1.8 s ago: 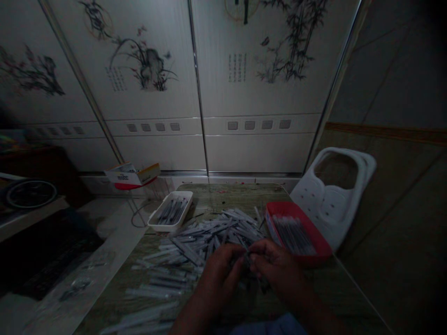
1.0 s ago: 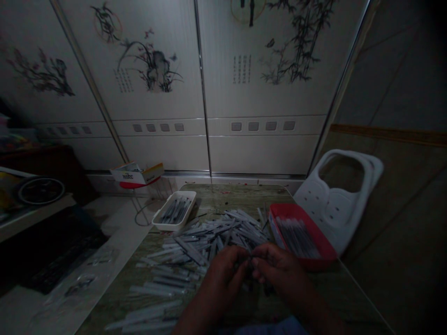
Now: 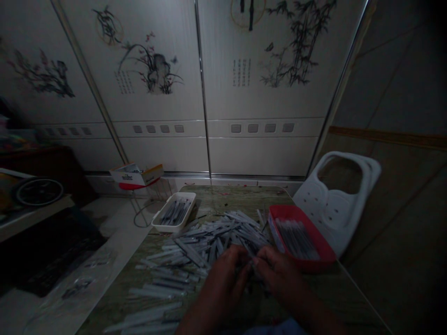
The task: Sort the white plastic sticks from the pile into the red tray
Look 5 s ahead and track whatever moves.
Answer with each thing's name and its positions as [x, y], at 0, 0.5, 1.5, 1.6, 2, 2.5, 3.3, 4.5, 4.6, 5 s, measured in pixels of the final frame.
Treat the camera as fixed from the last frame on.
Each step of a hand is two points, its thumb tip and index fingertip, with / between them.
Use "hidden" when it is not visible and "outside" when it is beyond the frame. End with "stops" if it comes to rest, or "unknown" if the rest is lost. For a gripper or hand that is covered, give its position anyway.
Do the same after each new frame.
white plastic stick (pen barrel): [251, 257] [253, 258] [252, 260] [253, 259] [241, 248] [239, 250] [242, 250] [245, 253] [246, 252] [256, 250]
left hand: [248, 268]/[250, 262] [249, 269]/[251, 262] [249, 270]/[252, 263] [249, 271]/[252, 262] [244, 257]/[242, 258] [231, 242]/[234, 245] [234, 245]/[237, 245] [237, 250]/[243, 249] [237, 248]/[242, 247] [247, 274]/[248, 272]
right hand: [255, 259]/[260, 271] [255, 258]/[262, 273] [257, 257]/[265, 274] [255, 258]/[263, 275] [262, 246]/[264, 260] [255, 251]/[249, 258] [252, 254]/[251, 262] [257, 251]/[257, 272] [257, 250]/[255, 271] [270, 242]/[268, 251]

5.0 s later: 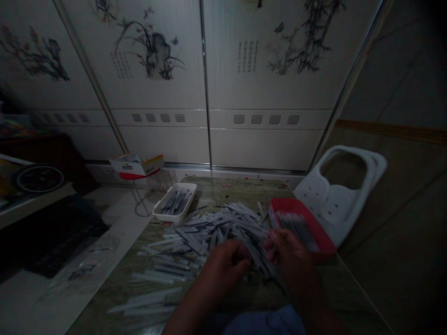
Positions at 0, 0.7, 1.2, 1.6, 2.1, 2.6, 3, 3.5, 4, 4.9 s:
white plastic stick (pen barrel): [257, 240] [258, 235] [245, 236] [243, 238] [241, 239] [239, 242] [239, 244] [234, 243] [252, 239] [288, 229]
left hand: [247, 264]/[248, 261] [252, 272]/[255, 277] [220, 231]/[216, 231] [218, 231]/[215, 232] [221, 230]/[217, 233] [227, 232]/[225, 231] [228, 233]/[226, 230] [225, 230]/[222, 227] [231, 230]/[224, 220] [222, 227]/[222, 226]
right hand: [272, 233]/[268, 241] [277, 232]/[273, 243] [271, 238]/[269, 249] [268, 241]/[265, 250] [261, 242]/[258, 247] [251, 252]/[248, 251] [250, 254]/[247, 253] [246, 251]/[239, 250] [260, 249]/[256, 251] [294, 229]/[295, 234]

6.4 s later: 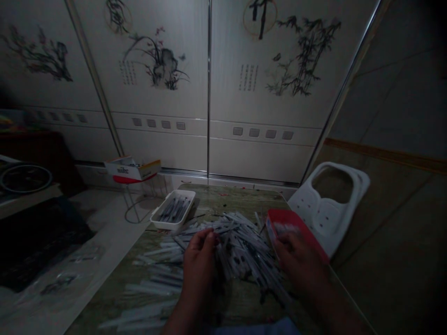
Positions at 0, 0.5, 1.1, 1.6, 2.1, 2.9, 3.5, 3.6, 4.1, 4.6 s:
white plastic stick (pen barrel): hidden [201, 231] [207, 235] [208, 245] [196, 240] [192, 237] [197, 239] [201, 239] [211, 240] [211, 237]
left hand: [214, 233]/[214, 232] [189, 228]/[188, 226] [205, 233]/[204, 234] [202, 232]/[202, 240] [192, 230]/[192, 235] [189, 231]/[191, 235] [198, 232]/[199, 237] [203, 233]/[204, 238] [209, 235]/[208, 240] [203, 235]/[202, 237]
right hand: [275, 242]/[274, 248] [228, 283]/[231, 280] [246, 277]/[248, 287] [239, 245]/[237, 241] [239, 231]/[236, 227] [249, 255]/[248, 260] [240, 255]/[240, 261] [237, 252]/[235, 257] [236, 250]/[231, 242] [244, 296]/[238, 298]

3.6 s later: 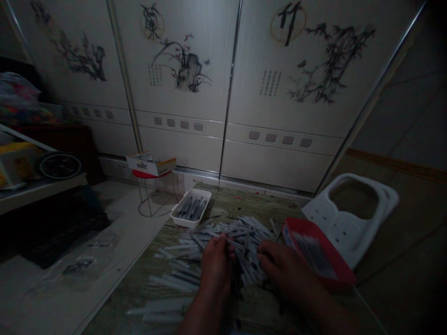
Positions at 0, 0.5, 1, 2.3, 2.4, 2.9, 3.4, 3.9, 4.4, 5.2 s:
white plastic stick (pen barrel): [223, 239] [234, 241] [233, 238] [253, 248] [254, 248] [254, 250] [254, 249] [263, 250] stops
left hand: [226, 233]/[226, 239] [232, 236]/[230, 241] [226, 235]/[224, 237] [245, 240]/[243, 245] [247, 241]/[245, 246] [249, 242]/[246, 247] [251, 241]/[247, 247] [256, 243]/[254, 246] stops
right hand: [263, 257]/[260, 261] [261, 254]/[254, 245] [268, 303]/[261, 303] [272, 260]/[270, 259] [272, 260]/[270, 259] [269, 259]/[268, 260] [269, 257]/[268, 260] [279, 252]/[274, 272] stops

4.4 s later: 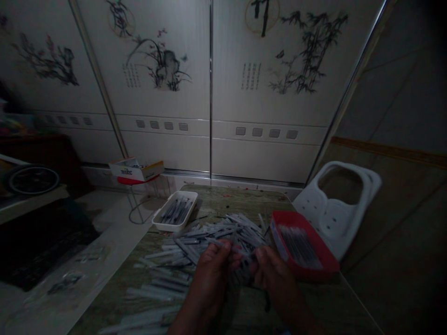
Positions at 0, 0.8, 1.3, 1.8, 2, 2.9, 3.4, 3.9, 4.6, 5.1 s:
white plastic stick (pen barrel): [241, 250] [242, 249] [242, 250] [243, 250] [241, 248] [244, 250] [242, 252] [244, 249] [253, 250] [252, 251]
left hand: [231, 244]/[231, 246] [232, 244]/[232, 247] [232, 243]/[232, 246] [232, 244]/[232, 246] [231, 244]/[232, 247] [232, 246]/[234, 246] [231, 245]/[232, 248] [228, 243]/[231, 247] [229, 283]/[231, 278] [230, 282]/[232, 276]
right hand: [256, 251]/[253, 266] [256, 251]/[254, 269] [257, 252]/[253, 270] [257, 252]/[252, 271] [254, 255]/[254, 273] [258, 254]/[258, 270] [255, 257]/[255, 272] [257, 250]/[254, 261] [270, 248]/[270, 252] [270, 248]/[269, 252]

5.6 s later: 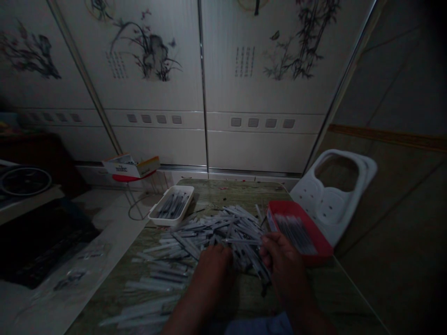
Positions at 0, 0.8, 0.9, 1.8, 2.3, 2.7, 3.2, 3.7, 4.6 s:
white plastic stick (pen barrel): [246, 241] [241, 241] [241, 240] [238, 244] [238, 247] [233, 247] [246, 245] [292, 231] hidden
left hand: [228, 273]/[232, 270] [214, 233]/[217, 234] [215, 233]/[218, 235] [219, 234]/[223, 234] [218, 235]/[221, 235] [217, 233]/[219, 232] [228, 234]/[220, 222] [217, 230]/[216, 226] [198, 228]/[197, 224]
right hand: [264, 237]/[263, 241] [264, 237]/[264, 243] [264, 237]/[265, 243] [251, 243]/[251, 248] [249, 246]/[249, 252] [245, 246]/[241, 250] [258, 253]/[255, 257] [302, 232]/[300, 235] [257, 248]/[255, 252]

